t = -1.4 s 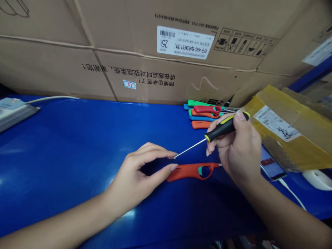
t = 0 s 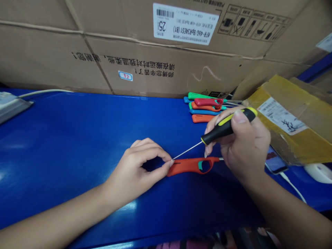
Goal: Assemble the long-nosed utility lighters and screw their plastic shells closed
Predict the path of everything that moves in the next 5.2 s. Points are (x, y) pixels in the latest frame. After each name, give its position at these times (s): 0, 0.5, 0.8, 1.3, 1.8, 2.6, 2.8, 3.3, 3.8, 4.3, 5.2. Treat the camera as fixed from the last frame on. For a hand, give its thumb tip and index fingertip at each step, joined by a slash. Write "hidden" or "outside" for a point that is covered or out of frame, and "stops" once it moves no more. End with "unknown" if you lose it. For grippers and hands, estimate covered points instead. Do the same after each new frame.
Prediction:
black and yellow screwdriver: (216, 133) (215, 135) (213, 136) (212, 138) (209, 138) (200, 151) (199, 151) (198, 153) (200, 154) (199, 156) (174, 159)
left hand: (171, 162)/(172, 164) (170, 162)/(172, 165) (170, 163)/(171, 167) (170, 162)/(172, 165) (170, 164)/(170, 167) (175, 177)/(177, 166) stops
right hand: (231, 111)/(218, 122) (231, 118)/(218, 122) (227, 122)/(213, 125) (229, 128)/(215, 125) (218, 127)/(208, 127) (204, 146)/(195, 141) (201, 148)/(192, 143) (200, 154)/(192, 147) (199, 157)/(193, 147) (196, 161)/(191, 155) (175, 172)/(143, 145)

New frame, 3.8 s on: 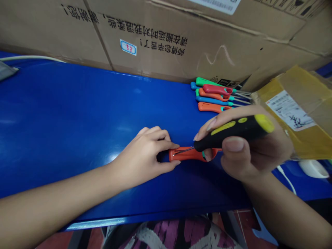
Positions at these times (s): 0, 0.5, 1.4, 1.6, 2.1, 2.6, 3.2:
black and yellow screwdriver: (218, 136) (217, 138) (197, 136) (195, 141) (203, 136) (202, 136) (197, 139)
right hand: (215, 139)/(211, 128) (212, 143)/(208, 136) (193, 152)/(161, 115) (188, 162)/(170, 114) (192, 152)/(171, 109) (199, 151)/(172, 104) (201, 153)/(171, 116)

